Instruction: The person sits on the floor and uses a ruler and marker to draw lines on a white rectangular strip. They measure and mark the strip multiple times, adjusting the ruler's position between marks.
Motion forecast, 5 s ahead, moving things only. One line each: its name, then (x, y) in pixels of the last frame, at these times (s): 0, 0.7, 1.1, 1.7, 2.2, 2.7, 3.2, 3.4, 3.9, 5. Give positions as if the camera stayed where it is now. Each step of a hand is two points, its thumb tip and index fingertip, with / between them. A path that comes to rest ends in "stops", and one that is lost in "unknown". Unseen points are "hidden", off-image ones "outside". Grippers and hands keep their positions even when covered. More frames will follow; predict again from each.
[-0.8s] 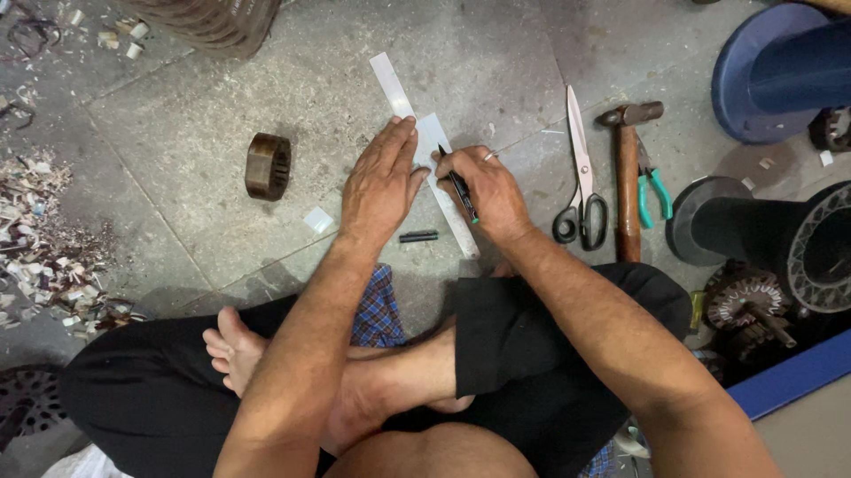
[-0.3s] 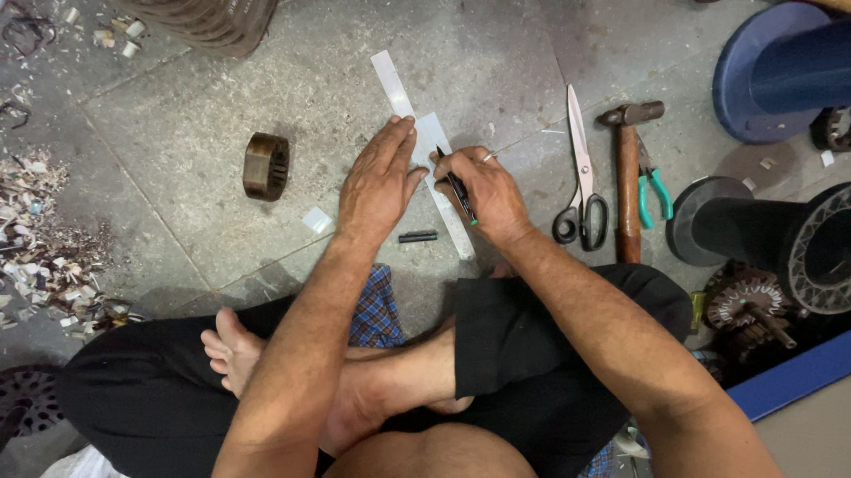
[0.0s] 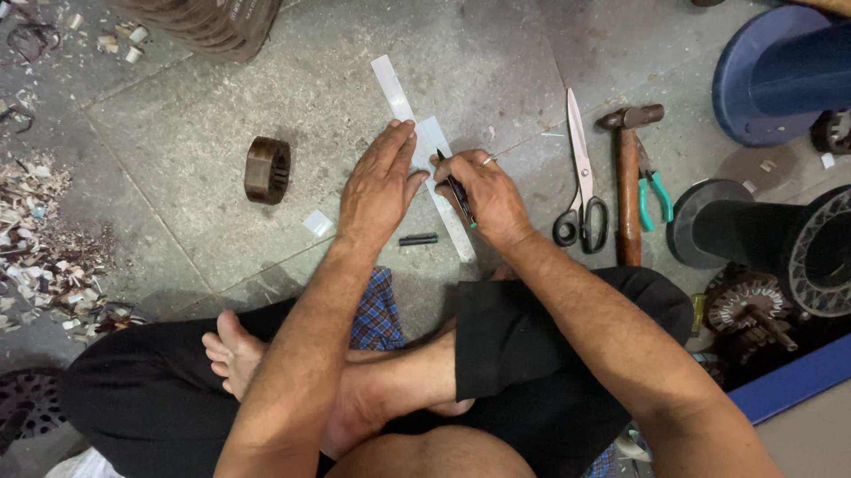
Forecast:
black marker with green end: (457, 189) (457, 188) (457, 187) (457, 186) (465, 133) (453, 123) (451, 123) (440, 101) (437, 101) (488, 161)
left hand: (425, 178)/(413, 135) (426, 178)/(412, 135) (425, 177)/(411, 135) (425, 176)/(413, 136) (424, 177)/(410, 135) (426, 177)/(411, 134) (426, 176)/(412, 134) (425, 176)/(411, 133) (426, 175)/(413, 132) (405, 167)/(398, 143)
right hand: (438, 189)/(443, 176) (438, 188)/(444, 175) (440, 185)/(443, 173) (442, 186)/(442, 173) (439, 146)/(439, 134) (432, 138)/(437, 136) (435, 145)/(450, 147) (421, 116)/(425, 113) (423, 120)/(424, 111) (473, 162)/(462, 145)

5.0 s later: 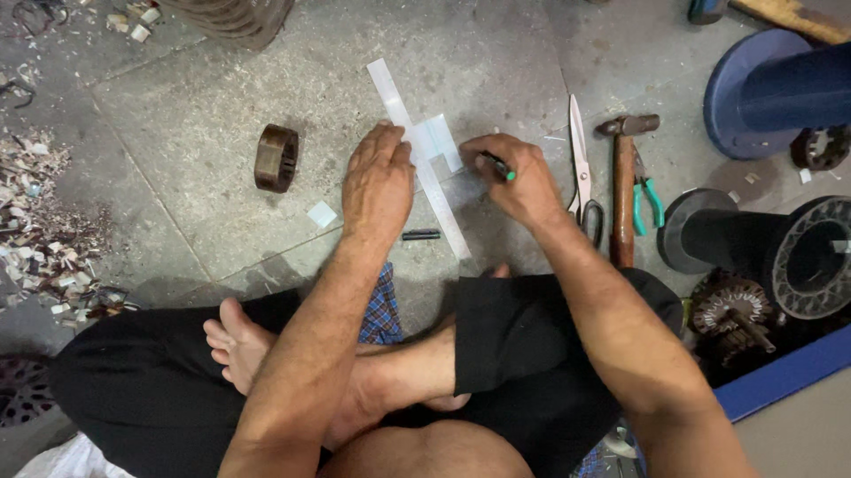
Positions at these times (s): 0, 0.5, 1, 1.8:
black marker with green end: (492, 162) (464, 163) (458, 156) (474, 153)
long steel ruler: (419, 159) (419, 161) (410, 171) (407, 182)
left hand: (409, 165)/(403, 142) (438, 168)/(420, 105) (426, 176)/(409, 101) (432, 175)/(426, 128)
right hand: (477, 163)/(467, 146) (453, 162)/(444, 131) (446, 172)/(439, 126) (449, 167)/(448, 130)

